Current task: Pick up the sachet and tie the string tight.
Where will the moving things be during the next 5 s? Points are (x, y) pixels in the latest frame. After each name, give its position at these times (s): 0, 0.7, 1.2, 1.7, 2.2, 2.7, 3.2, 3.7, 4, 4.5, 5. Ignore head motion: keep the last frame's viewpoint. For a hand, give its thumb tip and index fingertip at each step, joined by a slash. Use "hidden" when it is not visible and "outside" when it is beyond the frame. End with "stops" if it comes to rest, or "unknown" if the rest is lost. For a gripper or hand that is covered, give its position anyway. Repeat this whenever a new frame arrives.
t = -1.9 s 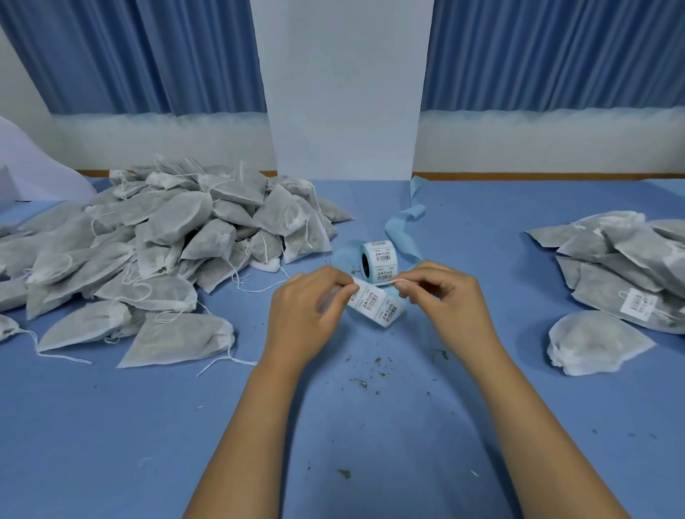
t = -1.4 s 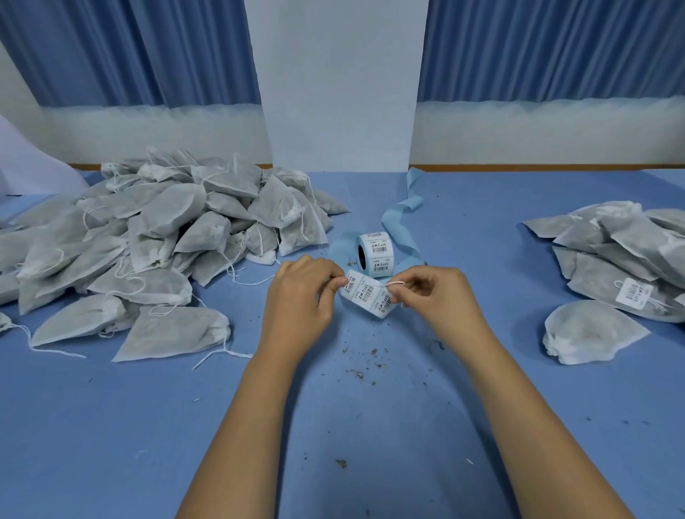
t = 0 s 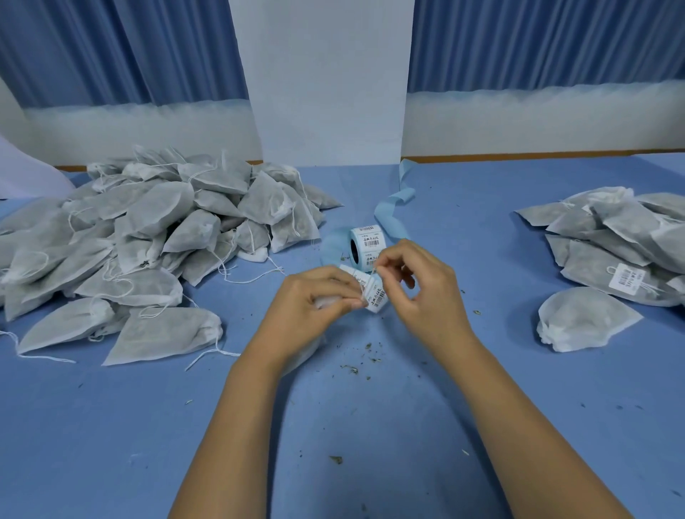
white drawstring sachet: (304, 351) (322, 333) (324, 339) (321, 340) (316, 321) (301, 303) (303, 276) (314, 275) (336, 275) (324, 277) (329, 272)
white barcode label: (354, 285) (354, 285) (354, 285) (354, 285) (354, 285) (354, 285) (354, 285) (351, 299) (363, 285) (341, 274) (352, 274)
left hand: (362, 304)/(367, 301) (349, 272)/(354, 276) (356, 274)/(364, 282) (359, 277)/(367, 273) (327, 264)/(334, 263) (260, 238)/(277, 230) (307, 259)/(275, 231) (305, 278)/(329, 273) (356, 283)/(359, 277) (330, 269)/(336, 290) (345, 269)/(347, 254)
right hand: (383, 267)/(382, 271) (358, 279)/(368, 284) (361, 281)/(366, 283) (381, 270)/(374, 275) (409, 254)/(403, 256) (329, 306)/(329, 309) (371, 286)/(375, 264) (362, 296)/(357, 294) (366, 285)/(360, 284) (374, 284)/(367, 285) (368, 263)/(357, 288)

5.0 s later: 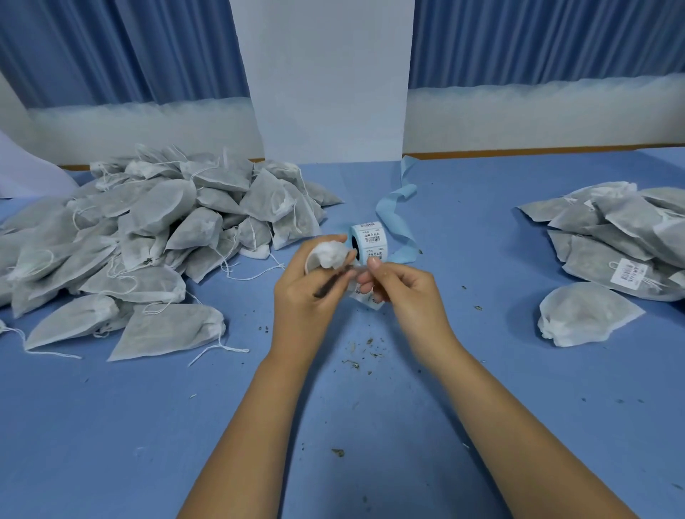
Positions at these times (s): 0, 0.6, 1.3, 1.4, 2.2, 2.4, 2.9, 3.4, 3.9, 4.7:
white drawstring sachet: (330, 268) (331, 273) (346, 284) (346, 285) (347, 279) (346, 278) (347, 285) (339, 283) (343, 281) (322, 270)
white barcode label: (353, 270) (384, 260) (353, 272) (355, 274) (350, 271) (355, 269) (350, 280) (354, 278) (351, 287) (338, 309)
left hand: (345, 265)/(348, 250) (324, 260)/(333, 243) (346, 291)/(352, 240) (347, 292)/(356, 240) (359, 270)/(353, 233) (352, 278)/(356, 236) (327, 269)/(345, 240) (314, 270)/(334, 238) (333, 257)/(347, 237) (319, 268)/(326, 237)
right hand: (369, 259)/(358, 284) (399, 258)/(395, 271) (366, 271)/(367, 281) (365, 274)/(370, 285) (355, 278)/(371, 289) (362, 272)/(365, 274) (359, 276)/(362, 282) (350, 282)/(363, 284) (348, 289)/(363, 286) (345, 297)/(356, 296)

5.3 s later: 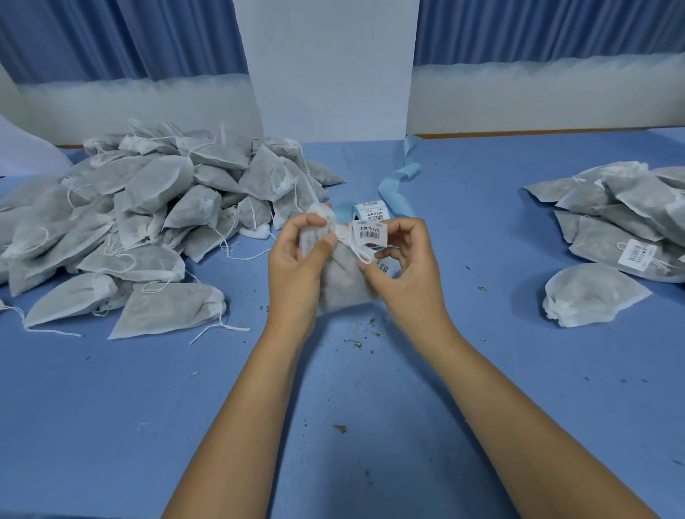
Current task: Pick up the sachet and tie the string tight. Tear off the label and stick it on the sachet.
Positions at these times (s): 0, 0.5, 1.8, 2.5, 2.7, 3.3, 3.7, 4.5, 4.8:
white drawstring sachet: (340, 268) (352, 273) (345, 280) (353, 281) (355, 282) (387, 262) (516, 263) (643, 246) (643, 246)
white barcode label: (370, 233) (390, 222) (386, 252) (358, 271) (357, 274) (388, 248) (518, 246) (656, 232) (656, 232)
left hand: (335, 239)/(325, 227) (345, 245)/(343, 206) (340, 256)/(323, 226) (354, 249)/(350, 236) (355, 264)/(350, 231) (399, 241)/(384, 227) (535, 256)/(527, 265) (480, 242)/(519, 250) (296, 246)/(314, 249)
right hand: (357, 259)/(379, 235) (361, 249)/(402, 220) (394, 249)/(398, 254) (355, 263)/(365, 268) (359, 258)/(366, 267) (398, 238)/(407, 245) (548, 250)/(547, 262) (475, 259)/(477, 246) (303, 260)/(289, 256)

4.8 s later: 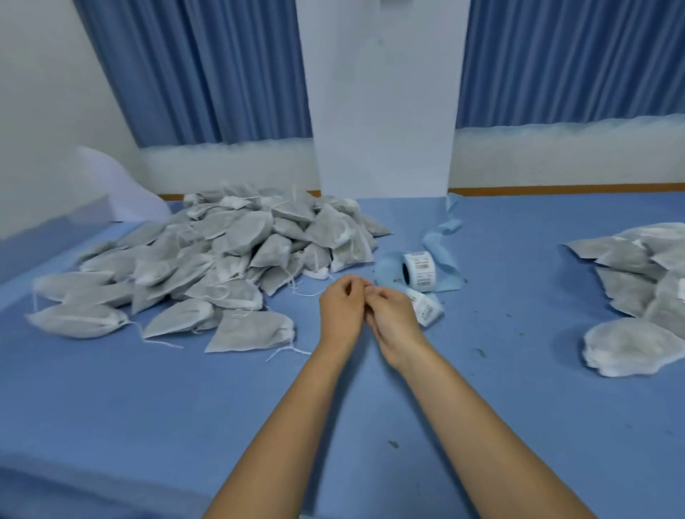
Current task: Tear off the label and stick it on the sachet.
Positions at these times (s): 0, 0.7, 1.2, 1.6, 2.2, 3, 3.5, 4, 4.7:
white drawstring sachet: (272, 251) (280, 252) (316, 288) (370, 305) (379, 313) (391, 323) stops
left hand: (357, 286)/(371, 289) (266, 268)/(272, 250) (281, 283)/(290, 282) (341, 276)/(341, 263) (414, 301)/(417, 310) (419, 318)/(422, 317) (396, 291)/(402, 293) (401, 300)/(410, 308) (402, 296)/(408, 297)
right hand: (362, 298)/(352, 294) (343, 315)/(336, 318) (342, 294)/(353, 246) (404, 297)/(394, 315) (435, 288)/(428, 292) (429, 290)/(426, 289) (400, 317)/(400, 316) (408, 300)/(416, 301) (456, 284)/(453, 286)

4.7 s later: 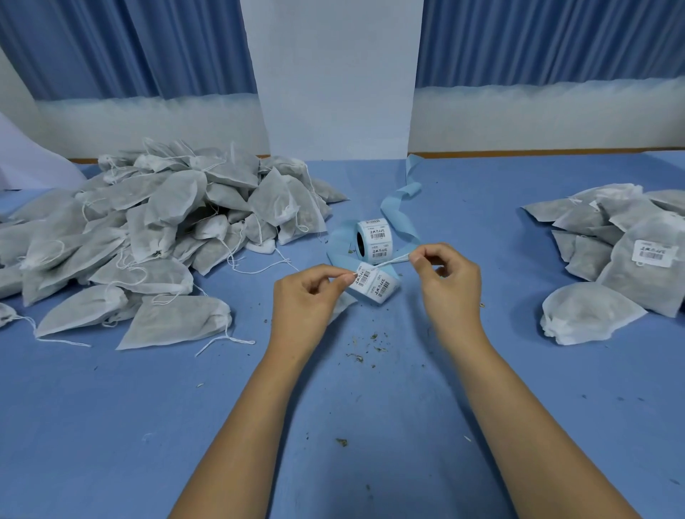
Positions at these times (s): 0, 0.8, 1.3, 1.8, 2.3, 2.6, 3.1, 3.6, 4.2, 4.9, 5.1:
white drawstring sachet: (340, 304) (317, 296) (331, 269) (343, 238) (363, 252) (342, 245) (348, 246) (358, 249) (349, 250) (357, 255) (371, 269)
white barcode label: (365, 279) hidden hidden (362, 293) (377, 281) (361, 269) hidden hidden (365, 264) (362, 268) (378, 275)
left hand: (352, 271)/(359, 273) (267, 257)/(284, 236) (341, 264)/(291, 229) (343, 264)/(354, 257) (381, 277)/(376, 270) (351, 263)/(355, 261) (360, 256)/(356, 246) (370, 269)/(368, 247) (360, 277)/(366, 241) (366, 270)/(374, 246) (383, 268)/(361, 212)
right hand: (414, 255)/(410, 258) (350, 284)/(351, 288) (358, 287)/(358, 288) (379, 286)/(376, 284) (384, 279)/(384, 277) (384, 284)/(384, 282) (382, 254)/(365, 279) (380, 269)/(374, 281) (376, 264)/(385, 275) (367, 267)/(392, 275) (375, 262)/(384, 259)

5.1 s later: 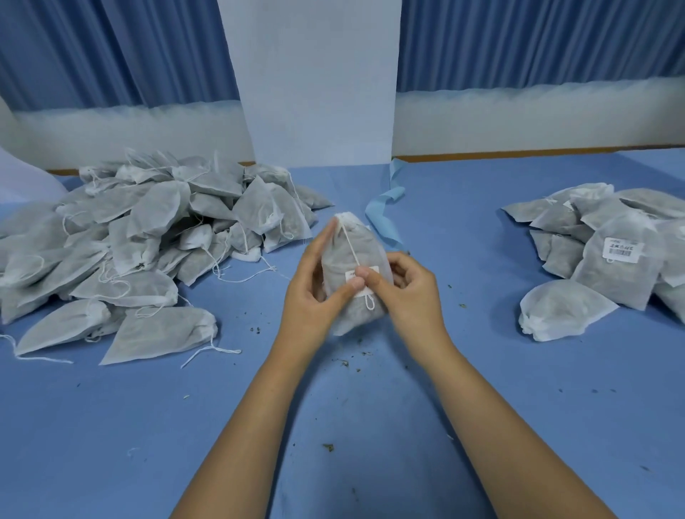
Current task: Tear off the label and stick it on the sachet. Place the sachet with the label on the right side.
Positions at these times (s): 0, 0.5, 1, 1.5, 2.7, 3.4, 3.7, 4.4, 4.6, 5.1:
white drawstring sachet: (355, 274) (464, 271) (528, 246) stops
white drawstring sachet: (196, 238) (196, 238) (196, 238) (196, 238) hidden (324, 275) (331, 284) (323, 289) (335, 294) (327, 311)
white barcode label: (362, 280) (464, 266) (523, 238) stops
left hand: (363, 273)/(339, 220) (477, 265)/(450, 253) (518, 263)/(508, 260) (368, 259)/(383, 257) (304, 229)/(312, 246) (349, 261)/(348, 266) (354, 274)/(355, 284) (359, 284)/(365, 281) (369, 288)/(368, 293) (349, 263)/(352, 268)
right hand: (355, 268)/(365, 265) (501, 273)/(496, 281) (586, 278)/(587, 279) (364, 279)/(356, 273) (319, 266)/(318, 243) (371, 282)/(367, 276) (406, 251)/(398, 249) (369, 266)/(368, 269) (375, 261)/(375, 265) (348, 287)/(349, 292)

